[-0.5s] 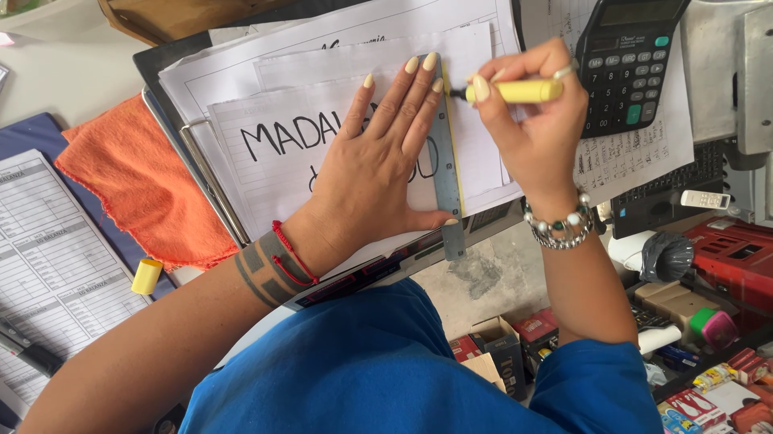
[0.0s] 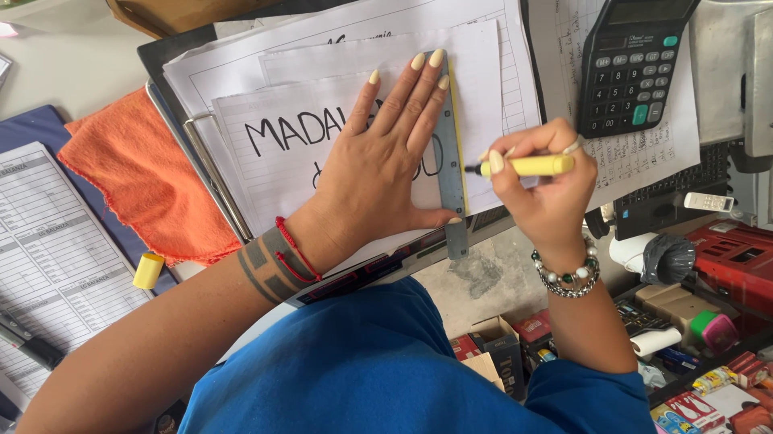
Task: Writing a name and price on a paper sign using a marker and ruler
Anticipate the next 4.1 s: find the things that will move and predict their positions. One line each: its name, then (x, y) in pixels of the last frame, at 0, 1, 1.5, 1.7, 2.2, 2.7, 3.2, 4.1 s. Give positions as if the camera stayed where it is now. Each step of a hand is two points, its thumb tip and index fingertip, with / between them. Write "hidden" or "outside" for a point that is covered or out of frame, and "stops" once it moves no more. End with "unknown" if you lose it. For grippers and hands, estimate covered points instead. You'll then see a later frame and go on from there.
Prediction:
yellow highlighter: (524, 166) (479, 237) (590, 282) (547, 263) (440, 245) (540, 211) (558, 54) (442, 25)
translucent blue ruler: (448, 154) (446, 152) (551, 171) (478, 171) (390, 183) (378, 144) (375, 142) (373, 134)
white paper sign reading MADALENA: (342, 166) (342, 166) (357, 201) (323, 197) (318, 185) (300, 145) stops
left hand: (460, 220)/(443, 81) (453, 214)/(449, 74) (379, 307)/(391, 232) (352, 268)/(344, 207) (367, 200)/(365, 107) (393, 204)/(370, 69) (395, 222)/(366, 62) (394, 221)/(366, 58)
right hand: (492, 154)/(510, 153) (433, 267)/(450, 232) (563, 292)/(570, 279) (502, 278)/(510, 275) (398, 301)/(397, 256) (516, 224)/(543, 166) (572, 49)/(521, 48) (413, 17)/(417, 8)

